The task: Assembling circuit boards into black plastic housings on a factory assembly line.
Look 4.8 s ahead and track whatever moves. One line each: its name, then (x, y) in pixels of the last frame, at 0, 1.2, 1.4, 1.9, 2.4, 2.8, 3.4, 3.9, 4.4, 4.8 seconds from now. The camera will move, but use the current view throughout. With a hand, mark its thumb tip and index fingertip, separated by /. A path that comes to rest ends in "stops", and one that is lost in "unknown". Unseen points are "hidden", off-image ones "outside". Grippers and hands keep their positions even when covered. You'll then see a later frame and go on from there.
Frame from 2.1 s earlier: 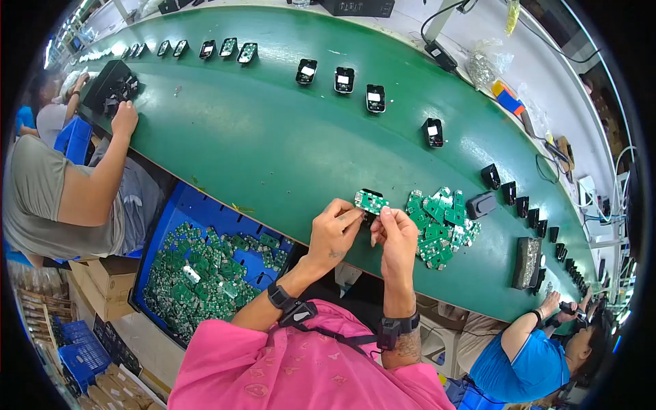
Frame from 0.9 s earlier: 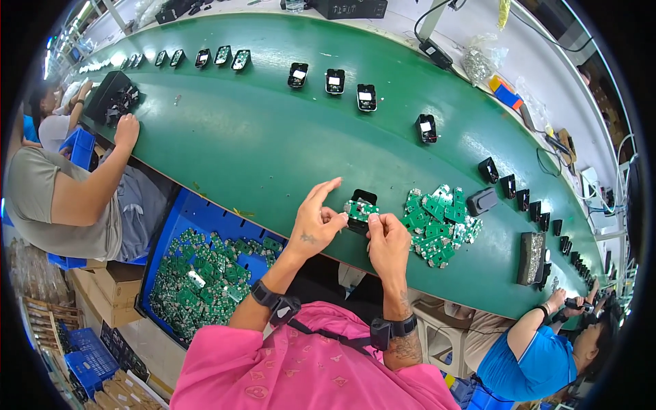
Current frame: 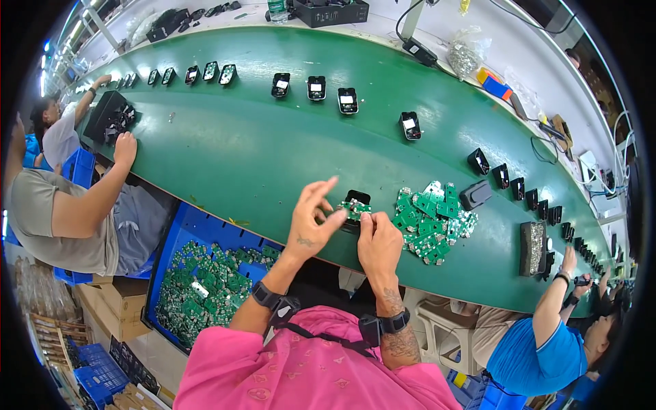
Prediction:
black plastic housing: (356, 208) (366, 232) (378, 257) (345, 262) (356, 265) (361, 266) (360, 269) (356, 273) (354, 279) (358, 283)
green circuit board: (355, 209) (363, 239) (383, 253) (350, 274) (357, 280) (361, 280) (364, 279) (357, 276) (362, 288) (368, 295)
left hand: (340, 214)/(336, 183) (363, 249)/(364, 217) (377, 267)/(379, 229) (344, 285)/(337, 245) (346, 289)/(351, 253) (351, 289)/(358, 252) (350, 293)/(365, 262) (340, 276)/(349, 250) (348, 271)/(358, 253) (350, 279)/(361, 254)
right hand: (366, 215)/(370, 225) (373, 243)/(374, 242) (392, 256)/(392, 251) (369, 280)/(372, 282) (368, 287)/(372, 289) (371, 286)/(374, 286) (369, 287)/(370, 286) (369, 280)/(373, 284) (375, 287)/(374, 289) (384, 278)/(380, 292)

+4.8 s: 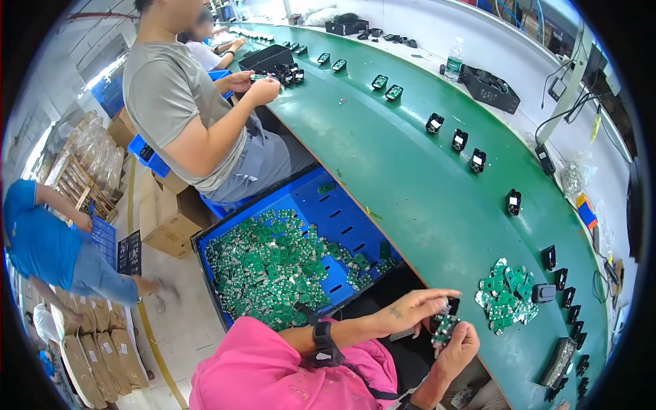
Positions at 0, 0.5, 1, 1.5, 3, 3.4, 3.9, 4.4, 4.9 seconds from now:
black plastic housing: (447, 312) (454, 314) (458, 315) (459, 317) (454, 311) (479, 297) (517, 285) (521, 317) (510, 306)
green circuit board: (444, 329) (448, 324) (455, 320) (457, 320) (454, 310) (479, 297) (518, 285) (522, 316) (511, 304)
left hand: (445, 305)/(456, 292) (444, 324)/(467, 295) (438, 319)/(456, 302) (434, 325)/(452, 306) (442, 311)/(453, 296) (458, 310)/(467, 291) (493, 278)/(495, 280) (484, 328)/(509, 286) (480, 319)/(501, 280)
right hand: (463, 321)/(451, 332) (457, 324)/(450, 331) (454, 325)/(450, 328) (446, 324)/(442, 331) (452, 319)/(453, 310) (475, 308)/(478, 296) (510, 289)/(498, 280) (490, 330)/(505, 300) (483, 317)/(498, 292)

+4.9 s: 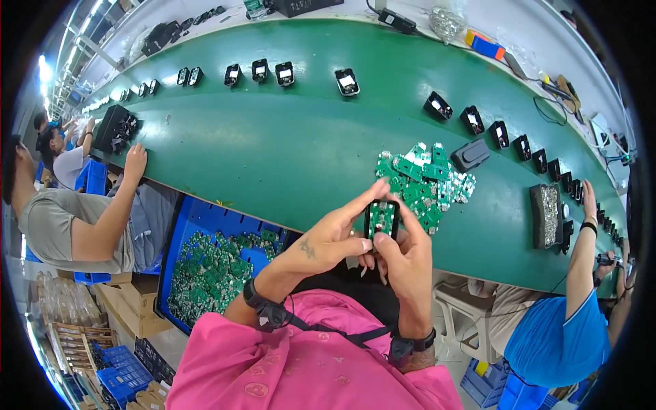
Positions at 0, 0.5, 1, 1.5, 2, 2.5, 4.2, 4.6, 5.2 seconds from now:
black plastic housing: (381, 224) (335, 190) (296, 60) (283, 65) stops
green circuit board: (381, 222) (334, 187) (296, 59) (283, 64) stops
black plastic housing: (285, 74) (285, 74) (281, 74) (279, 74) (339, 180) (339, 174) (346, 185) (355, 190) (323, 183)
green circuit board: hidden hidden hidden hidden (420, 172) (354, 214) (341, 188) (355, 195) (328, 197)
left hand: (371, 247)/(381, 183) (351, 226)/(355, 167) (312, 88)/(308, 60) (281, 88)/(277, 66) (338, 205)/(348, 159) (339, 214)/(343, 206) (339, 197)/(350, 168) (348, 210)/(357, 171) (318, 213)/(314, 166)
right hand: (381, 238)/(389, 196) (355, 194)/(360, 178) (322, 207)/(327, 197) (324, 211)/(327, 202) (417, 180)/(422, 165) (360, 218)/(359, 217) (360, 189)/(369, 182) (360, 199)/(361, 196) (343, 210)/(345, 211)

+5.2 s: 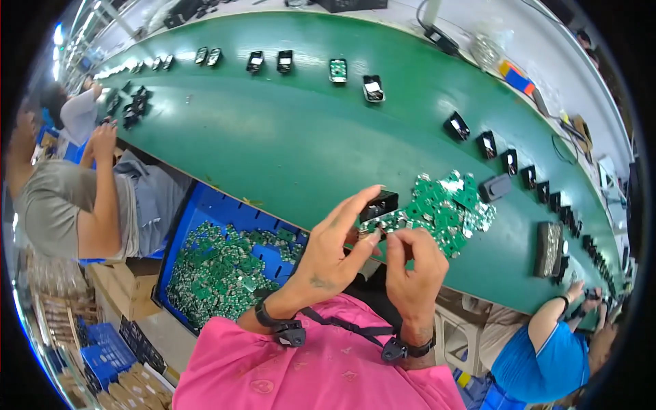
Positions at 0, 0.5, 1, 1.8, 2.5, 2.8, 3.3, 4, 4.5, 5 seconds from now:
black plastic housing: (379, 208) (394, 215) (397, 219) (396, 224) (388, 228) (374, 225) (378, 224) (401, 233) (393, 236) (396, 244)
green circuit board: (383, 222) (392, 236) (394, 238) (394, 242) (392, 246) (375, 230) (383, 232) (407, 243) (408, 243) (405, 254)
left hand: (372, 237)/(375, 190) (381, 244)/(399, 202) (386, 247)/(405, 207) (384, 254)/(401, 209) (379, 257)/(398, 217) (371, 241)/(373, 202) (366, 217)/(378, 202) (393, 254)/(406, 212) (388, 251)/(396, 215) (388, 252)/(401, 215)
right hand: (394, 236)/(397, 238) (400, 246)/(403, 245) (403, 249)/(405, 247) (402, 253)/(406, 253) (395, 253)/(397, 250) (396, 242)/(402, 237) (398, 243)/(401, 242) (421, 238)/(419, 246) (416, 247)/(414, 250) (414, 255)/(413, 258)

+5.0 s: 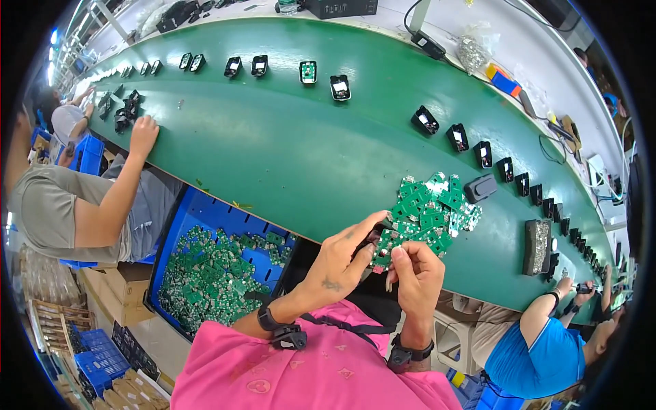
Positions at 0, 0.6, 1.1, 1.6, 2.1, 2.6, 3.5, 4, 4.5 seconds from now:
black plastic housing: (378, 240) (386, 240) (385, 241) (392, 251) (383, 223) (380, 217) (361, 85) (356, 82) (356, 82)
green circuit board: (387, 249) (386, 243) (385, 238) (390, 252) (382, 223) (380, 216) (362, 84) (356, 81) (356, 81)
black plastic housing: (339, 87) (339, 87) (339, 87) (339, 87) (339, 87) (339, 87) (339, 87) (331, 81) (364, 176)
left hand: (371, 247)/(381, 211) (375, 250)/(381, 218) (375, 246)/(380, 218) (382, 249)/(385, 222) (374, 212)/(384, 204) (370, 218)/(383, 196) (371, 94)/(353, 76) (332, 98)/(321, 67) (362, 202)/(368, 160)
right hand: (396, 249)/(395, 253) (394, 245)/(394, 251) (395, 240)/(396, 224) (398, 246)/(407, 226) (397, 211)/(388, 208) (390, 213)/(382, 209) (350, 231)/(357, 217) (354, 224)/(359, 216) (405, 214)/(419, 212)

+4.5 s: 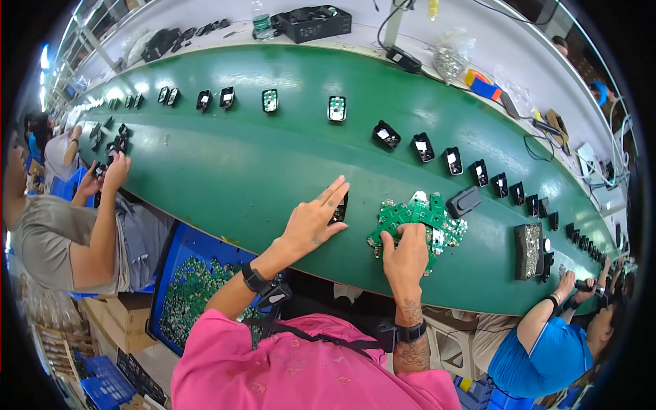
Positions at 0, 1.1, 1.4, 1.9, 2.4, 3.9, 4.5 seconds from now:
black plastic housing: (337, 206) (337, 200) (337, 200) (337, 200) (339, 201) (333, 225) (339, 235)
green circuit board: (398, 235) (340, 221) (347, 220) (344, 220) (341, 208) (340, 240) (344, 249)
left hand: (343, 228)/(344, 186) (292, 225)/(302, 224) (294, 223)/(304, 222) (305, 207)/(309, 201) (335, 211)/(337, 183) (333, 253)/(320, 203) (337, 259)/(336, 211)
right hand: (387, 236)/(401, 232) (355, 220)/(354, 227) (361, 220)/(359, 225) (358, 220)/(357, 227) (354, 205)/(354, 215) (353, 249)/(357, 250) (358, 256)/(360, 255)

